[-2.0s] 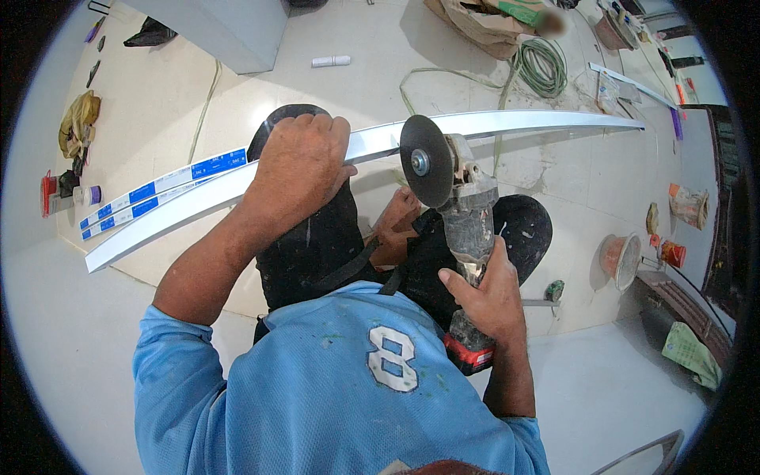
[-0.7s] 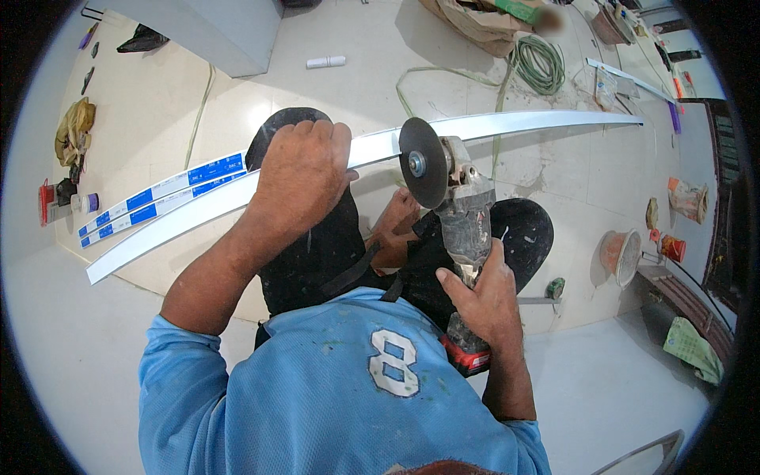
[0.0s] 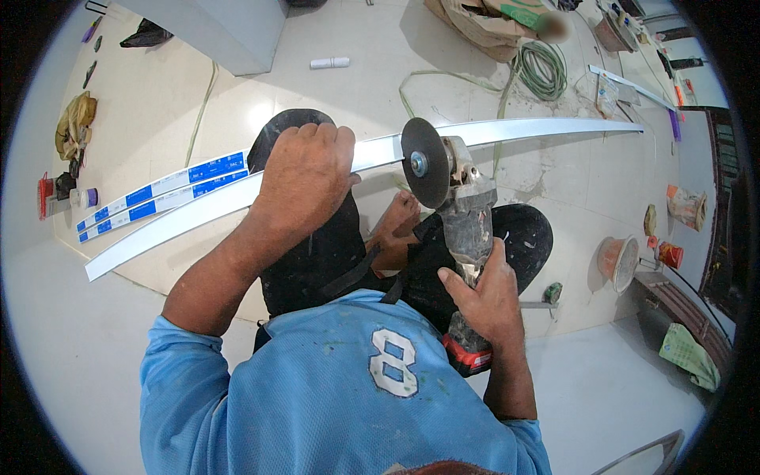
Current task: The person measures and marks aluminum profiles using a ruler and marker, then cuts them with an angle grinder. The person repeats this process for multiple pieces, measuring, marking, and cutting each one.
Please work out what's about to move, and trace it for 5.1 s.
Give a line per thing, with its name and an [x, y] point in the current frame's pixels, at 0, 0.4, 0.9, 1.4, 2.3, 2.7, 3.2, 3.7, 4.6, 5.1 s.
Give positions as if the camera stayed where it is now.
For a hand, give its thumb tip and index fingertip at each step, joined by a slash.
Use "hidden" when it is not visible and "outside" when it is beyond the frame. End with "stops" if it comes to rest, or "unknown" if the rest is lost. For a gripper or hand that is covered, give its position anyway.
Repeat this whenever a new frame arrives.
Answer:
cordless angle grinder: [467, 228] [467, 225] [467, 224] [470, 218] [485, 246] [492, 254] [473, 241] [471, 238] [470, 240] [469, 233]
left hand: [348, 181]/[336, 151] [347, 181]/[335, 152] [348, 182]/[335, 153] [348, 181]/[337, 153] [346, 178]/[337, 148] [351, 198]/[352, 143] [348, 175]/[343, 134] [356, 172]/[342, 136] [349, 177]/[342, 141] [353, 171]/[344, 135]
right hand: [443, 273]/[476, 248] [444, 271]/[479, 246] [444, 267]/[481, 246] [445, 263]/[481, 241] [455, 291]/[482, 267] [461, 299]/[487, 272] [450, 284]/[482, 263] [448, 281]/[480, 260] [450, 283]/[482, 260] [449, 276]/[481, 255]

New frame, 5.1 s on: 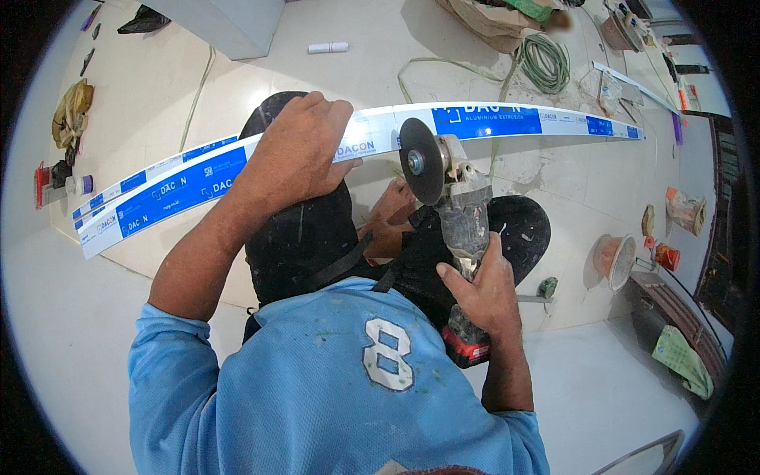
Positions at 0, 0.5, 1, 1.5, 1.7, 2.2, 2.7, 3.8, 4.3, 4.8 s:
cordless angle grinder: [464, 222] [464, 220] [464, 217] [464, 214] [463, 213] [463, 209] [463, 206] [467, 200] [467, 197] [465, 208]
right hand: [442, 266]/[476, 245] [443, 263]/[477, 242] [442, 259]/[478, 238] [442, 257]/[475, 235] [441, 255]/[476, 234] [441, 252]/[475, 230] [441, 248]/[475, 228] [444, 243]/[476, 222] [443, 240]/[476, 220] [444, 252]/[476, 235]

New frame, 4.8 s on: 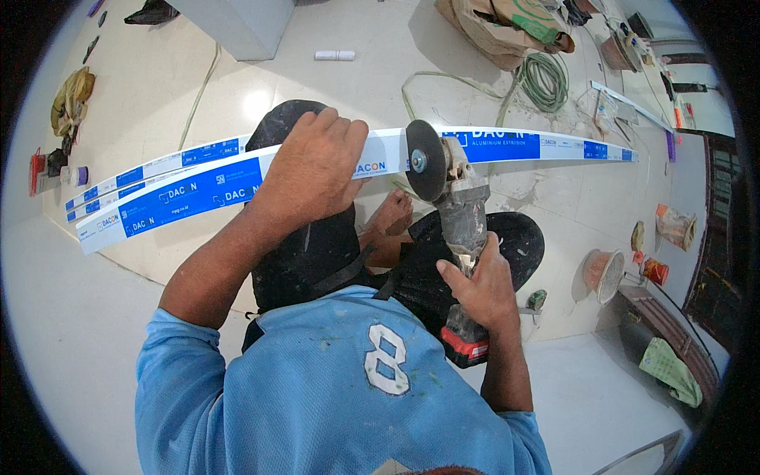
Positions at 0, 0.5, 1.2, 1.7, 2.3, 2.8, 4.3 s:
cordless angle grinder: [463, 222] [485, 237] [473, 240] [471, 235] stops
left hand: [352, 178]/[355, 137] [342, 176]/[353, 135] [347, 151]/[354, 138] [349, 151]/[353, 139] [343, 159]/[349, 141] [346, 154]/[349, 140] [351, 153]/[354, 144]
right hand: [441, 264]/[472, 248] [453, 278]/[484, 255] [445, 281]/[477, 259] [445, 277]/[474, 256] [445, 275]/[473, 253] [443, 272]/[474, 251] [441, 269]/[472, 252]

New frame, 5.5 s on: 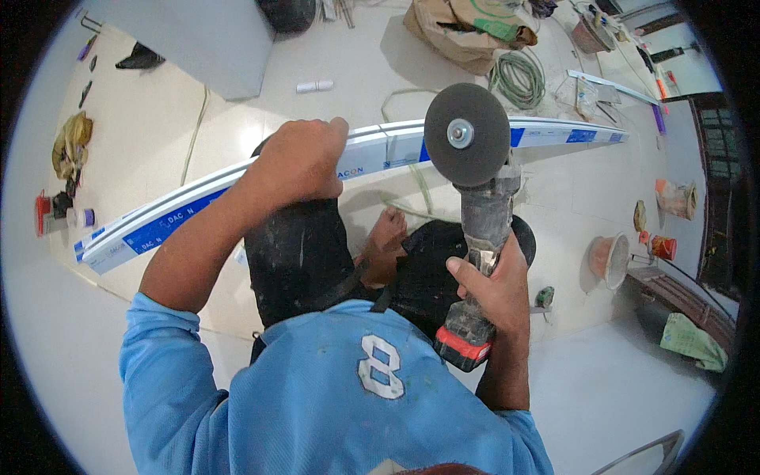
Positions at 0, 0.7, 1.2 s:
cordless angle grinder: [484, 217] [402, 145] [396, 156]
long white aluminum profile with blue-labeled film: [361, 151] [347, 109] [352, 128]
left hand: [326, 174]/[327, 142] [323, 128]/[329, 103] [334, 140]/[338, 121]
right hand: [451, 258]/[475, 233] [384, 169]/[408, 163] [382, 178]/[403, 172]

